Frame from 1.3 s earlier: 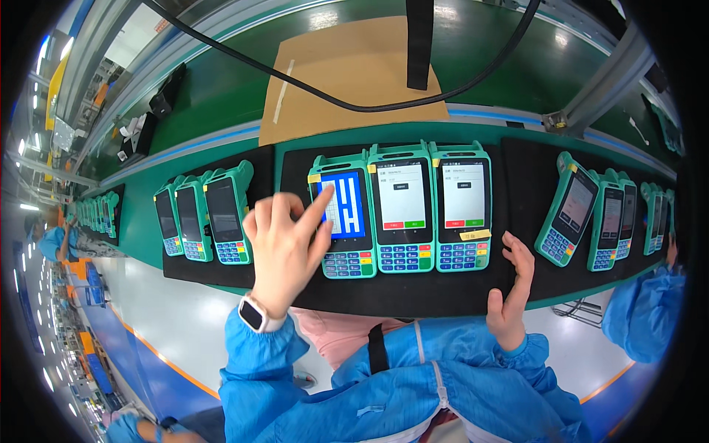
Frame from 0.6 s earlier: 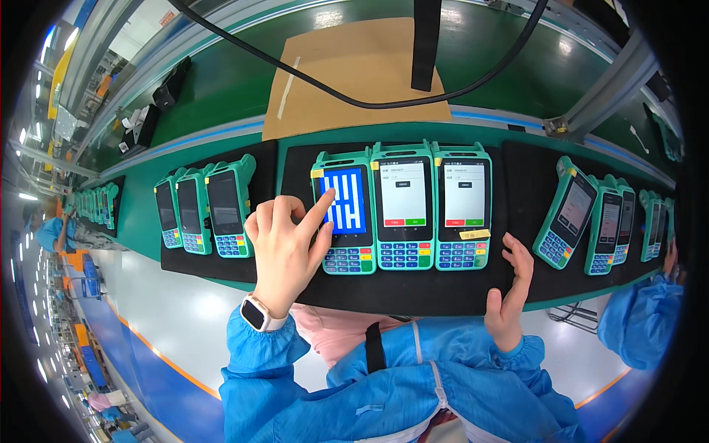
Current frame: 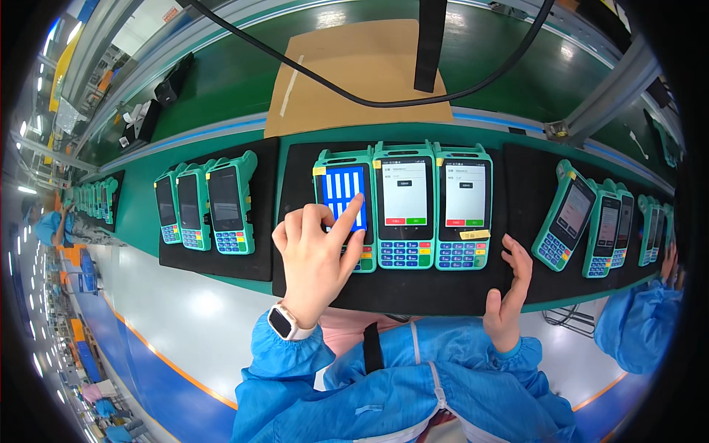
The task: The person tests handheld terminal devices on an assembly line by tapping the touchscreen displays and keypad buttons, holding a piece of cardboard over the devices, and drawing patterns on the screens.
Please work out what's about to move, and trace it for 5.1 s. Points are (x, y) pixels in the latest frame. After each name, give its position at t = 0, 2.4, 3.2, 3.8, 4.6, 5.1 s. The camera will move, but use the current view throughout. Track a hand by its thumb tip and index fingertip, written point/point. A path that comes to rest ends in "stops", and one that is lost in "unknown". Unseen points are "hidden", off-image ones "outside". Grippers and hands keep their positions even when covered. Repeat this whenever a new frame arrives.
left hand: (352, 234)/(357, 200) (355, 224)/(309, 181) (330, 212)/(329, 179) (346, 220)/(343, 185) (340, 266)/(348, 234) (390, 277)/(397, 240)
right hand: (491, 287)/(512, 243) (485, 289)/(508, 245) (494, 276)/(511, 231) (493, 277)/(509, 232) (492, 279)/(510, 233) (481, 278)/(499, 231)

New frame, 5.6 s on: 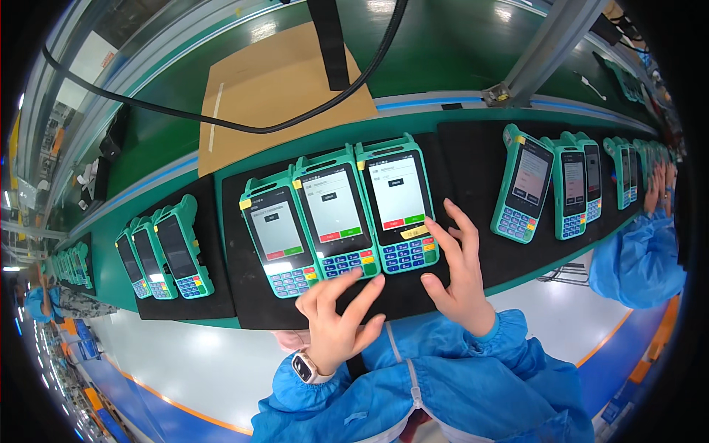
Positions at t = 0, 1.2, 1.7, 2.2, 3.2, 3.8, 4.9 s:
left hand: (379, 315)/(377, 281) (387, 319)/(390, 295) (412, 299)/(410, 281) (412, 294)/(402, 293) (414, 295)/(405, 292) (416, 315)/(406, 311) (302, 294)/(289, 293)
right hand: (419, 276)/(428, 221) (418, 271)/(441, 211) (404, 271)/(419, 222) (418, 277)/(421, 279) (414, 279)/(416, 280) (441, 263)/(436, 267) (463, 232)/(457, 239)

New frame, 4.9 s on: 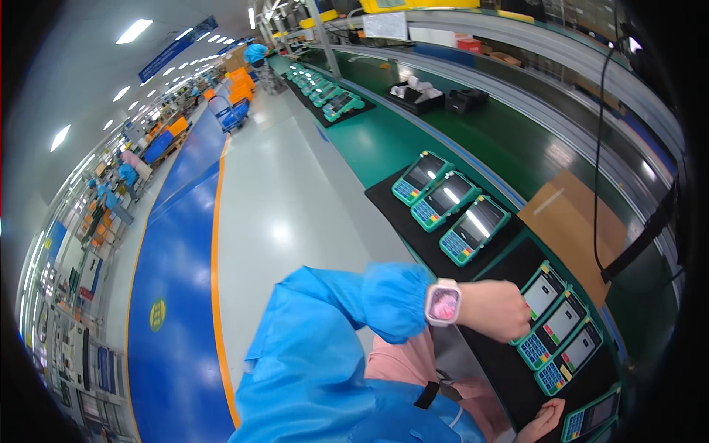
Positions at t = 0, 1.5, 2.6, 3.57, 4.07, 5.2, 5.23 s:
left hand: (509, 331)/(507, 323) (509, 383)/(514, 372) (516, 386)/(518, 373) (514, 387)/(515, 377) (512, 379)/(523, 367) (516, 407)/(522, 394) (516, 408)/(522, 394)
right hand: (551, 402)/(545, 403) (530, 366)/(529, 363) (531, 371)/(533, 364) (529, 376)/(527, 377) (529, 372)/(525, 373) (541, 400)/(535, 399) (541, 401)/(535, 400)

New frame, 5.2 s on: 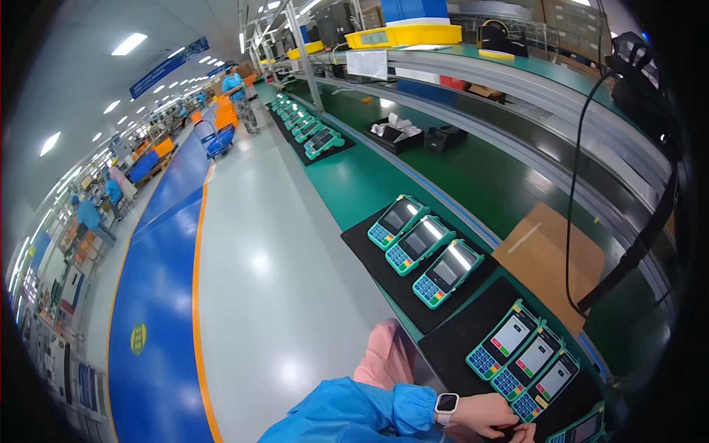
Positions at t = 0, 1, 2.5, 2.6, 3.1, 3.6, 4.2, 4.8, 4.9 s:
left hand: (497, 435)/(502, 423) (497, 434)/(496, 423) (489, 421)/(486, 414) (490, 421)/(486, 414) (490, 421)/(487, 415) (508, 425)/(521, 417) (499, 442)/outside stops

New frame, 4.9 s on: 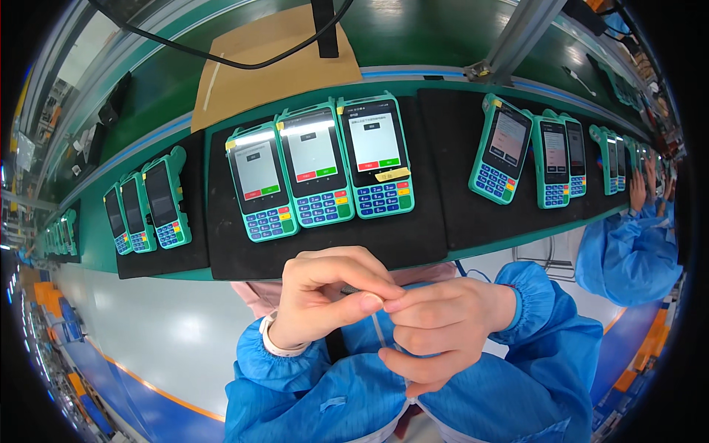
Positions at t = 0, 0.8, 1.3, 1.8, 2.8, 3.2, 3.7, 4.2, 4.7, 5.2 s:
left hand: (381, 306)/(393, 290) (379, 305)/(391, 291) (383, 317)/(395, 305) (380, 309)/(391, 296) (385, 286)/(372, 274) (385, 295)/(386, 289) (374, 293)/(385, 285) (367, 296)/(376, 281) (363, 271)/(362, 272) (421, 260)/(422, 258)
right hand: (399, 379)/(391, 353) (407, 392)/(391, 357) (406, 398)/(392, 366) (549, 319)/(448, 342) (515, 305)/(435, 289) (475, 376)/(417, 327) (438, 391)/(396, 329) (415, 388)/(379, 328) (399, 355)/(386, 329) (499, 227)/(514, 211)

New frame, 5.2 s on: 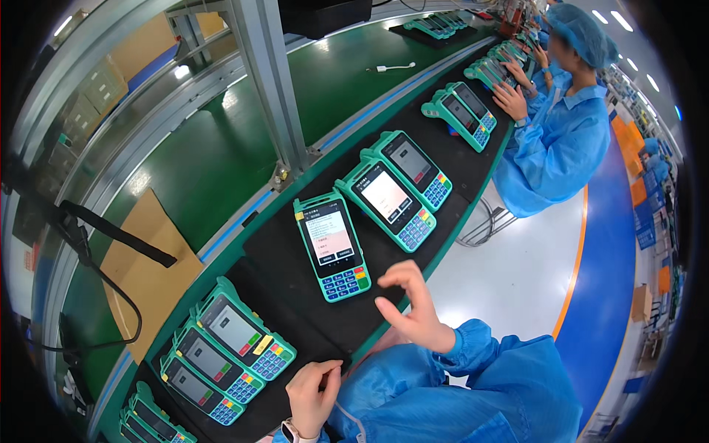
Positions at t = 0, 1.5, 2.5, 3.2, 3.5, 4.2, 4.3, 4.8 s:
green handheld payment terminal: (332, 246) (354, 246) (350, 248) (351, 246) (353, 247) (350, 248) stops
left hand: (339, 369)/(337, 369) (330, 369)/(331, 361) (338, 375)/(330, 383) (342, 376)/(335, 381) stops
right hand: (379, 304)/(382, 283) (358, 283)/(387, 237) (360, 293)/(386, 244) (363, 292)/(393, 227) (370, 293)/(398, 220) (367, 288)/(385, 233) (361, 287)/(379, 239) (354, 286)/(374, 235)

